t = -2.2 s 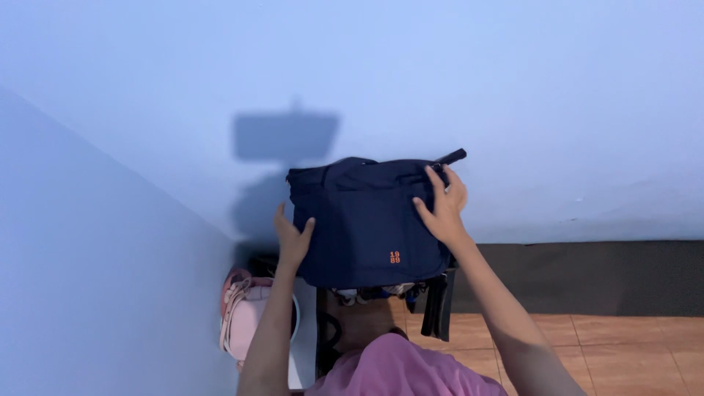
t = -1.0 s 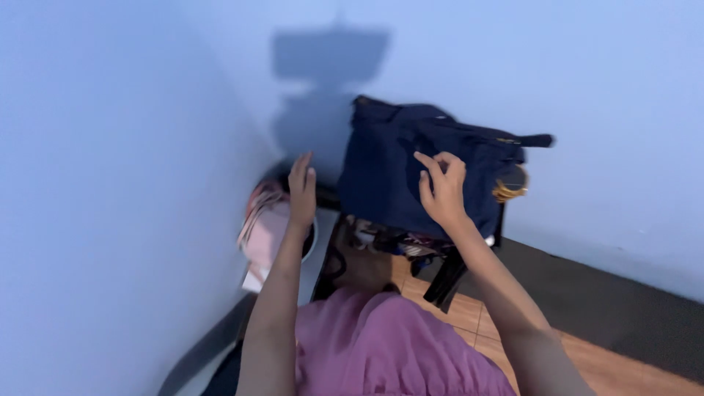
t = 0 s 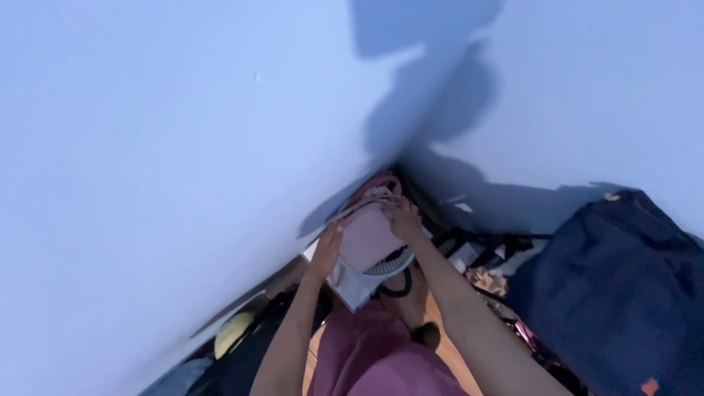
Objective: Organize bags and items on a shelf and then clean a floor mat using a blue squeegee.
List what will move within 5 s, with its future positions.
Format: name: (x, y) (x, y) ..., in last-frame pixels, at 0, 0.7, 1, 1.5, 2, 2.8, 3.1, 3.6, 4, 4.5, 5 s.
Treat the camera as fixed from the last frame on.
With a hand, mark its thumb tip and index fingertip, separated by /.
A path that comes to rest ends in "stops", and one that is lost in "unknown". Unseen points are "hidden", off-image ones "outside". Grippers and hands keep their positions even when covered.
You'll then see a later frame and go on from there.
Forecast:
small boxy light pink purse: (370, 239) (370, 241) (372, 245) (459, 337) outside outside outside outside outside outside outside
left hand: (340, 229)/(342, 222) (347, 232)/(347, 216) (353, 234)/(352, 218) (353, 301)/(347, 302) outside outside outside outside outside outside (683, 325)/(673, 319)
right hand: (393, 220)/(383, 207) (382, 208)/(378, 202) (377, 233)/(369, 223) (490, 312)/(482, 306) outside outside outside outside outside outside (696, 346)/(680, 333)

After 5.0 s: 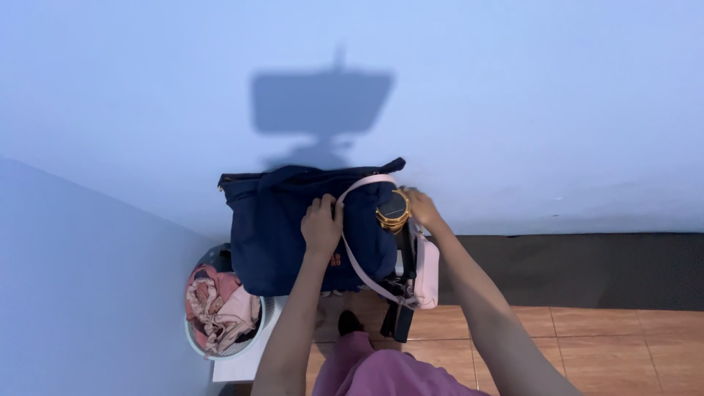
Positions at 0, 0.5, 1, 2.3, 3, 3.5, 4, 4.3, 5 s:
small boxy light pink purse: (425, 272) (425, 278) (421, 287) (424, 274) (423, 284) (429, 272) (424, 283) stops
left hand: (339, 204)/(334, 205) (351, 209)/(345, 208) (350, 191)/(344, 174) (347, 192)/(343, 188) (337, 195)/(333, 196) (353, 207)/(332, 187) (352, 232)/(347, 207) (340, 281)/(343, 251) outside/(273, 377)
right hand: (400, 194)/(395, 193) (399, 185)/(396, 175) (379, 169)/(379, 162) (386, 184)/(381, 179) (375, 179)/(372, 178) (389, 177)/(391, 180) (408, 191)/(397, 185) (419, 227)/(397, 218) (291, 317)/(281, 321)

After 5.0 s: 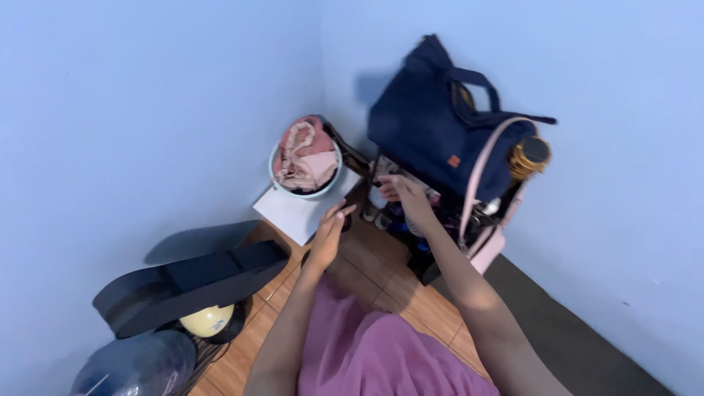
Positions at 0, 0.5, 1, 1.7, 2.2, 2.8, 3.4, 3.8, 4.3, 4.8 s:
pale pink bag with ruched handle: (310, 166) (310, 166) (316, 180) (309, 174) (319, 137) (408, 203) (461, 250) (477, 263) (530, 282) (450, 262)
left hand: (340, 213)/(352, 207) (260, 162)/(269, 164) (261, 157)/(267, 163) (267, 154)/(272, 156) (292, 154)/(288, 125) (363, 173)/(378, 166) (429, 223)/(428, 212) (439, 157)/(436, 149) (524, 251)/(539, 192) (533, 223)/(536, 213)
right hand: (399, 176)/(383, 177) (318, 170)/(315, 170) (333, 188)/(332, 186) (328, 171)/(325, 169) (347, 125)/(336, 120) (428, 189)/(417, 185) (591, 202)/(552, 208) (549, 261)/(544, 245) (552, 228)/(550, 201) (555, 295)/(536, 268)

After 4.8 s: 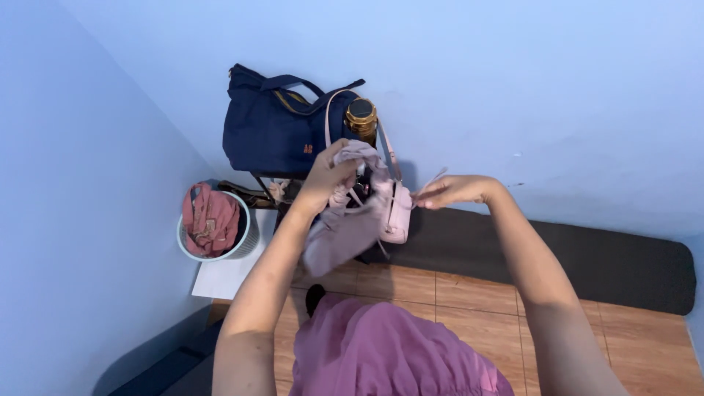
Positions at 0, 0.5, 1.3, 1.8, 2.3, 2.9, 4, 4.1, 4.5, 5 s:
pale pink bag with ruched handle: (348, 229) (352, 222) (383, 198) (389, 212) stops
dusty rose fabric shoulder bag: (210, 221) (210, 221) (210, 221) (210, 221) (210, 221) (210, 221) (210, 221) (210, 221) (192, 212) (159, 198)
left hand: (360, 162)/(360, 154) (359, 171)/(367, 142) (324, 94)/(318, 88) (323, 122)/(323, 111) (325, 125)/(320, 99) (258, 189)/(264, 175) (141, 236)/(152, 234) (141, 230)/(158, 229) (149, 232)/(159, 228) (174, 225)/(165, 218)
right hand: (425, 205)/(410, 195) (375, 160)/(370, 113) (374, 74)/(373, 67) (365, 95)/(361, 99) (389, 87)/(375, 97) (337, 136)/(322, 151) (216, 212)/(220, 214) (217, 213)/(220, 211) (203, 196)/(204, 194) (156, 197)/(141, 195)

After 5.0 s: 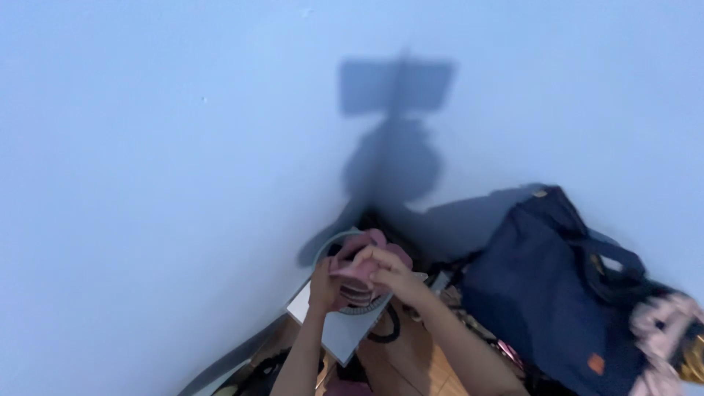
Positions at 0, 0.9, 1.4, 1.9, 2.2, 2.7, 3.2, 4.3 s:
dusty rose fabric shoulder bag: (366, 267) outside outside outside outside outside outside outside
left hand: (342, 271)/(337, 256) outside outside outside outside (610, 323)/(605, 299) (617, 304)/(619, 271) (628, 310)/(628, 272)
right hand: (372, 277)/(359, 266) outside outside outside outside outside (694, 317)/(694, 292) (671, 309)/(675, 290)

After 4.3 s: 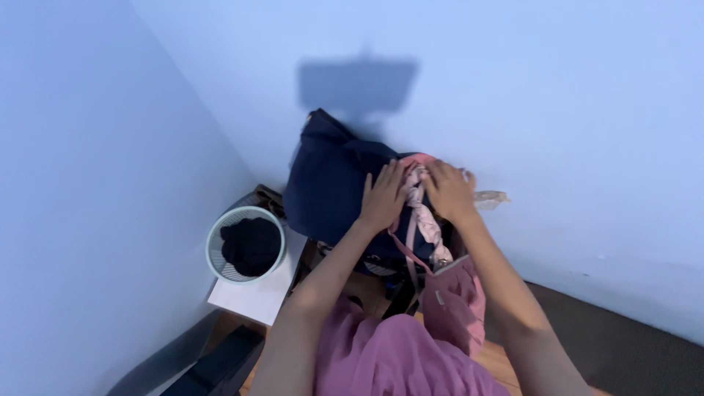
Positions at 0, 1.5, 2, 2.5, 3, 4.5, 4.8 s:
dusty rose fabric shoulder bag: (454, 308) (477, 303) (477, 303) (477, 303) hidden hidden hidden
left hand: (404, 189)/(399, 161) (564, 386)/(574, 374) outside outside outside outside unknown
right hand: (423, 177)/(429, 163) (627, 368)/(592, 350) outside outside outside outside outside

